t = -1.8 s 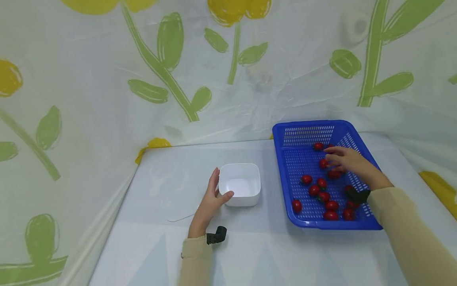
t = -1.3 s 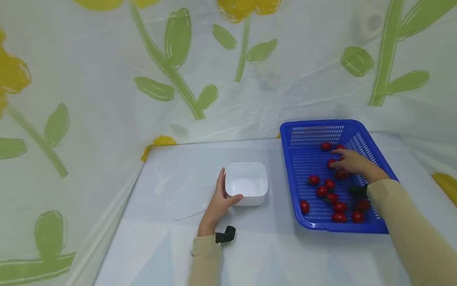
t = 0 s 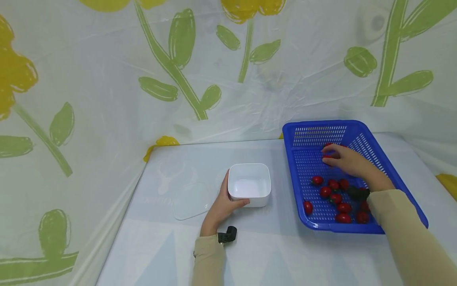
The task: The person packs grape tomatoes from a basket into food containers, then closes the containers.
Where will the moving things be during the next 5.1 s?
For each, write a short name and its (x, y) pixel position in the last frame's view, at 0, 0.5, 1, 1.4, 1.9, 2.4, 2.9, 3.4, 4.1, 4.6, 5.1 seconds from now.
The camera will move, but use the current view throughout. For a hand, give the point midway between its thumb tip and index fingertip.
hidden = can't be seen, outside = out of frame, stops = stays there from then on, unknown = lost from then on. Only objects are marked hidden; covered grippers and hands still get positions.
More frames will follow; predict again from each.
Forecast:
red grape tomato: (331, 158) (319, 159) (304, 168) (292, 170) (276, 176) (258, 182) (255, 186) (243, 192) stops
right hand: (322, 157) (315, 156) (304, 164) (292, 165) (275, 170) (254, 181) (251, 186) (252, 186) (251, 183) (253, 181) (272, 175)

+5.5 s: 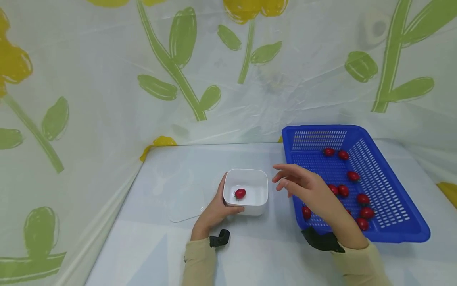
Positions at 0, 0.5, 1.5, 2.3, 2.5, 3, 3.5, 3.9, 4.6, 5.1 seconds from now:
red grape tomato: (317, 186) (317, 186) (317, 186) (310, 180) (306, 181) (308, 174) (306, 168) (307, 169) (300, 168) (296, 169)
right hand: (278, 174) (307, 173) (319, 185) (306, 184) (304, 185) (304, 179) (303, 170) (303, 166) (300, 162) (296, 164)

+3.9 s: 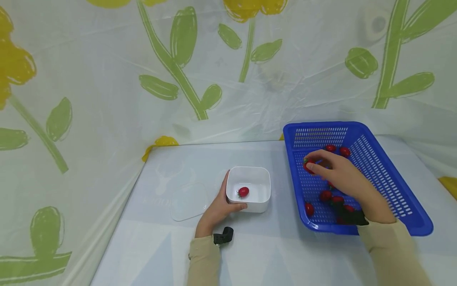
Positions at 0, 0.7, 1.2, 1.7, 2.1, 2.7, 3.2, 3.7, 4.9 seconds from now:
red grape tomato: (309, 165) (302, 164) (298, 165) (287, 168) (267, 171) (256, 178) (253, 183) (252, 192) (252, 192)
right hand: (305, 163) (302, 159) (297, 161) (284, 164) (263, 170) (252, 178) (249, 182) (252, 180) (253, 178)

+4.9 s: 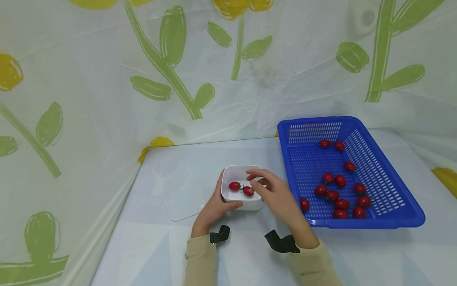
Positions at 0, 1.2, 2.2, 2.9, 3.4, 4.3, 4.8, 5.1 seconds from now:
red grape tomato: (341, 181) (341, 181) (341, 181) (341, 181) (341, 181) (336, 176) (334, 165) (328, 159)
right hand: (248, 177) (276, 164) (312, 167) (340, 177) (340, 177) (334, 179) (330, 164) (326, 158)

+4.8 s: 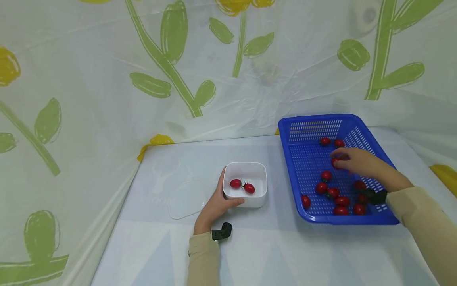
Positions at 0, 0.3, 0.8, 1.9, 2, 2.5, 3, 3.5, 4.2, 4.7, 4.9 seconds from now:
red grape tomato: (336, 163) (331, 157) (328, 152) (300, 161) (298, 160) (280, 164) (263, 170) (257, 176) (253, 176) (252, 175) (254, 180)
right hand: (331, 161) (327, 155) (325, 152) (300, 157) (298, 157) (278, 161) (259, 170) (252, 175) stops

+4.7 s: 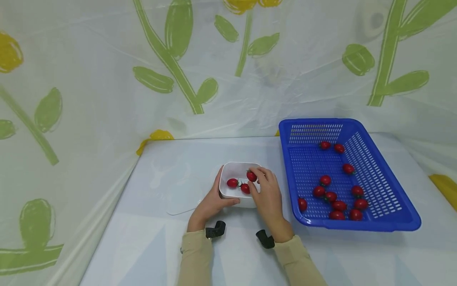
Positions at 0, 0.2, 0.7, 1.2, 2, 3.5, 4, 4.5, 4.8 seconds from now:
right hand: (248, 176) (251, 175) (249, 178) (249, 179) (274, 171) (316, 179) (323, 179) stops

